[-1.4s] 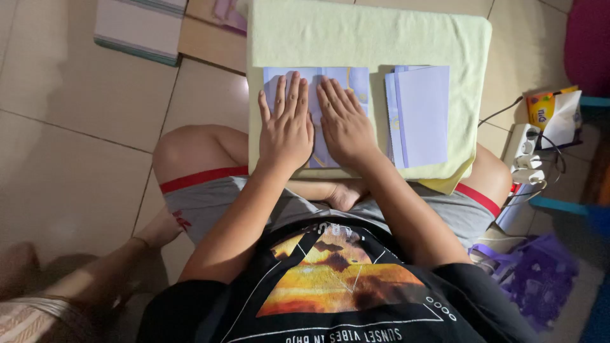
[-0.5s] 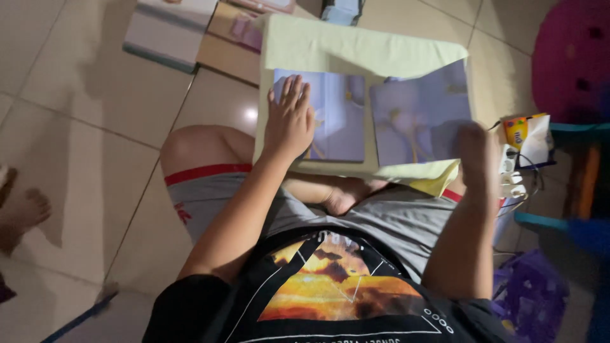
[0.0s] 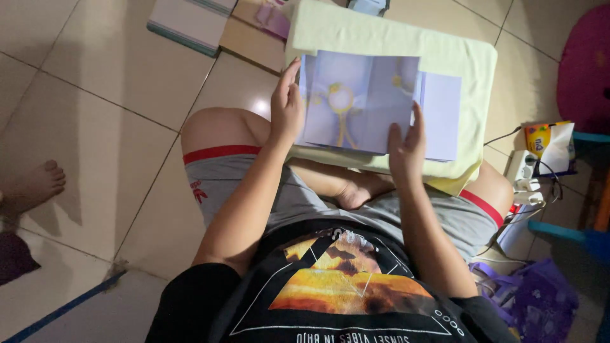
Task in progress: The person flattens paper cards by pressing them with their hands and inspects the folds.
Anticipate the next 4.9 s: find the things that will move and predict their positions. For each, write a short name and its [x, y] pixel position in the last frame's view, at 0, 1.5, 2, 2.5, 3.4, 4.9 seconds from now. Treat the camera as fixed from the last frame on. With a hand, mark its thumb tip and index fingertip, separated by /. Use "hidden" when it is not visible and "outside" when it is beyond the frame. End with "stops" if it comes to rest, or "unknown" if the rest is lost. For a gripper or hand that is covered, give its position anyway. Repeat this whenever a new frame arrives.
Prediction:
lavender folded card with gold ornament: [361, 103] [349, 106] stops
left hand: [291, 84]/[299, 62] [317, 99]/[303, 65] [311, 100]/[302, 67] [315, 100]/[312, 70] [340, 104]/[338, 77] [336, 105]/[338, 85]
right hand: [396, 125]/[415, 104] [379, 128]/[399, 103] [379, 137]/[402, 107] [351, 139]/[348, 113] [351, 109]/[353, 82] [444, 134]/[452, 127]

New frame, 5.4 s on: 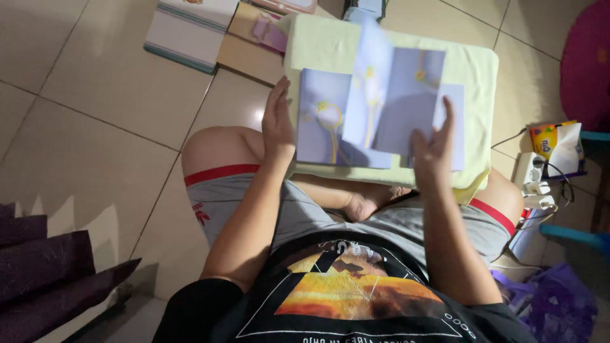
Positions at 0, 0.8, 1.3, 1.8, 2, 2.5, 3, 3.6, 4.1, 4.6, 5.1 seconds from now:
lavender folded card with gold ornament: [393, 97] [353, 118] [352, 117] [347, 117] stops
lavender folded card with gold ornament: [453, 127] [453, 127] [453, 127] [453, 127] [453, 127] [453, 127] [453, 127] [453, 127] [453, 127] [442, 123] [476, 109]
left hand: [281, 99]/[285, 82] [329, 121]/[312, 87] [332, 125]/[312, 88] [344, 116]/[341, 90] [343, 119]/[340, 89] [342, 118]/[341, 88] [352, 111]/[346, 84] [351, 128]/[355, 97] [343, 161]/[350, 129] [341, 131]/[346, 114] [304, 111]/[315, 106]
right hand: [415, 136]/[448, 102] [386, 145]/[407, 113] [382, 148]/[406, 113] [354, 146]/[355, 117] [351, 136]/[350, 103] [349, 154]/[347, 122] [357, 140]/[362, 109] [360, 140]/[362, 109] [361, 141]/[362, 109] [406, 144]/[449, 126] [512, 134]/[507, 139]

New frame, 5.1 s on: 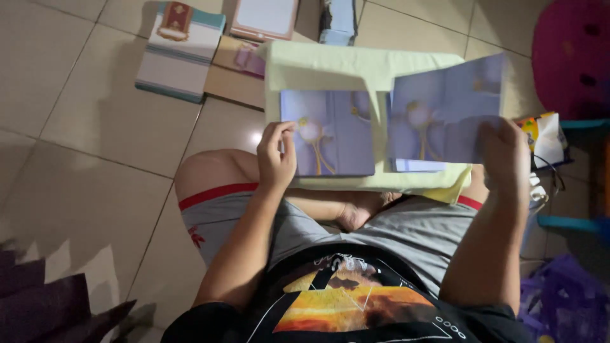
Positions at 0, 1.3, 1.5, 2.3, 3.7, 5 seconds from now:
lavender folded card with gold ornament: [446, 112] [333, 131] [333, 132] [327, 134] stops
left hand: [284, 131]/[295, 125] [305, 139]/[288, 110] [306, 140]/[290, 112] [296, 135]/[289, 113] [318, 118]/[313, 92] [340, 119]/[336, 91]
right hand: [485, 132]/[481, 138] [366, 146]/[383, 119] [365, 146]/[382, 119] [324, 160]/[325, 131] [330, 125]/[330, 97] [354, 144]/[357, 120]

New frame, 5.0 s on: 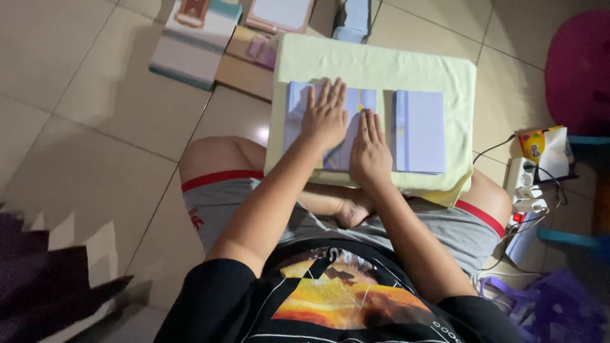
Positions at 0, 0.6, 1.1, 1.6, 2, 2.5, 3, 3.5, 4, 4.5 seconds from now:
lavender folded card with gold ornament: [420, 131] [420, 131] [419, 129] [426, 128] [365, 104] [340, 124] [337, 124] [330, 126] stops
left hand: [346, 113]/[344, 86] [341, 141]/[345, 115] [333, 134]/[335, 113] [311, 120]/[320, 111] [276, 108]/[278, 89] [321, 130]/[302, 98] [320, 132]/[301, 99] [328, 142]/[307, 102] [324, 137]/[312, 102] [317, 127]/[311, 100]
right hand: [357, 139]/[362, 116] [358, 140]/[363, 115] [397, 153]/[423, 141] [464, 142]/[452, 122] [406, 137]/[426, 114] [378, 144]/[391, 121] [377, 145]/[391, 122] [339, 137]/[335, 111] [336, 142]/[332, 113] [326, 159]/[331, 125]

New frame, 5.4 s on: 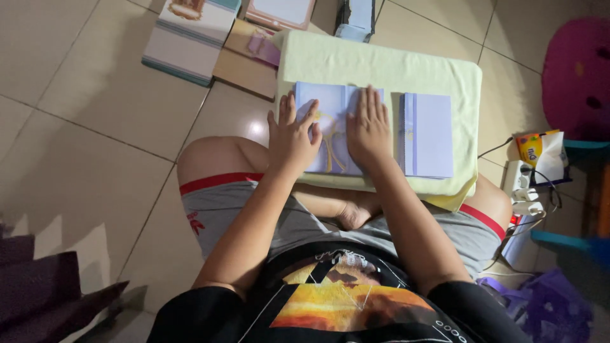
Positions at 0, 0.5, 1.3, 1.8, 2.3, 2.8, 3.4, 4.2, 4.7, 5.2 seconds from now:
left hand: [316, 126]/[317, 102] [339, 118]/[342, 95] [335, 114]/[338, 89] [333, 113]/[334, 88] [336, 136]/[339, 109] [331, 123]/[334, 98] [332, 122]/[332, 95] [338, 126]/[341, 100] [331, 125]/[327, 99] [320, 130]/[323, 107]
right hand: [348, 119]/[362, 91] [360, 142]/[377, 114] [338, 162]/[339, 130] [354, 126]/[373, 101] [359, 139]/[381, 113] [338, 126]/[349, 94] [335, 125]/[341, 94] [358, 131]/[372, 102] [342, 157]/[347, 126] [404, 150]/[422, 129]

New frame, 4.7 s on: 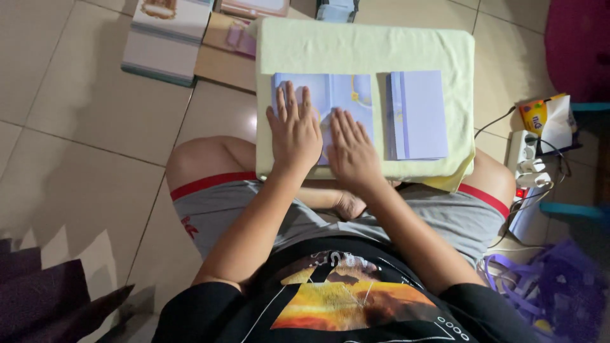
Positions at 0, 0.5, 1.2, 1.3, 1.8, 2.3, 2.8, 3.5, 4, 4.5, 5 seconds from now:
lavender folded card with gold ornament: [418, 114] [418, 114] [421, 110] [428, 92] [332, 119] [331, 119] [328, 120] [323, 121] stops
left hand: [314, 117]/[306, 89] [305, 122]/[305, 98] [290, 114]/[292, 94] [288, 110]/[293, 94] [285, 109]/[268, 83] [296, 119]/[284, 89] [294, 119]/[283, 89] [316, 124]/[297, 92] [306, 118]/[294, 90] [304, 118]/[289, 89] [337, 111]/[336, 86]
right hand: [329, 148]/[332, 116] [393, 134]/[410, 111] [456, 115]/[453, 120] [470, 103]/[466, 118] [371, 131]/[387, 105] [365, 134]/[382, 104] [363, 133]/[386, 103] [324, 133]/[324, 103] [317, 121]/[323, 89] [325, 109]/[329, 78] [341, 127]/[348, 99]

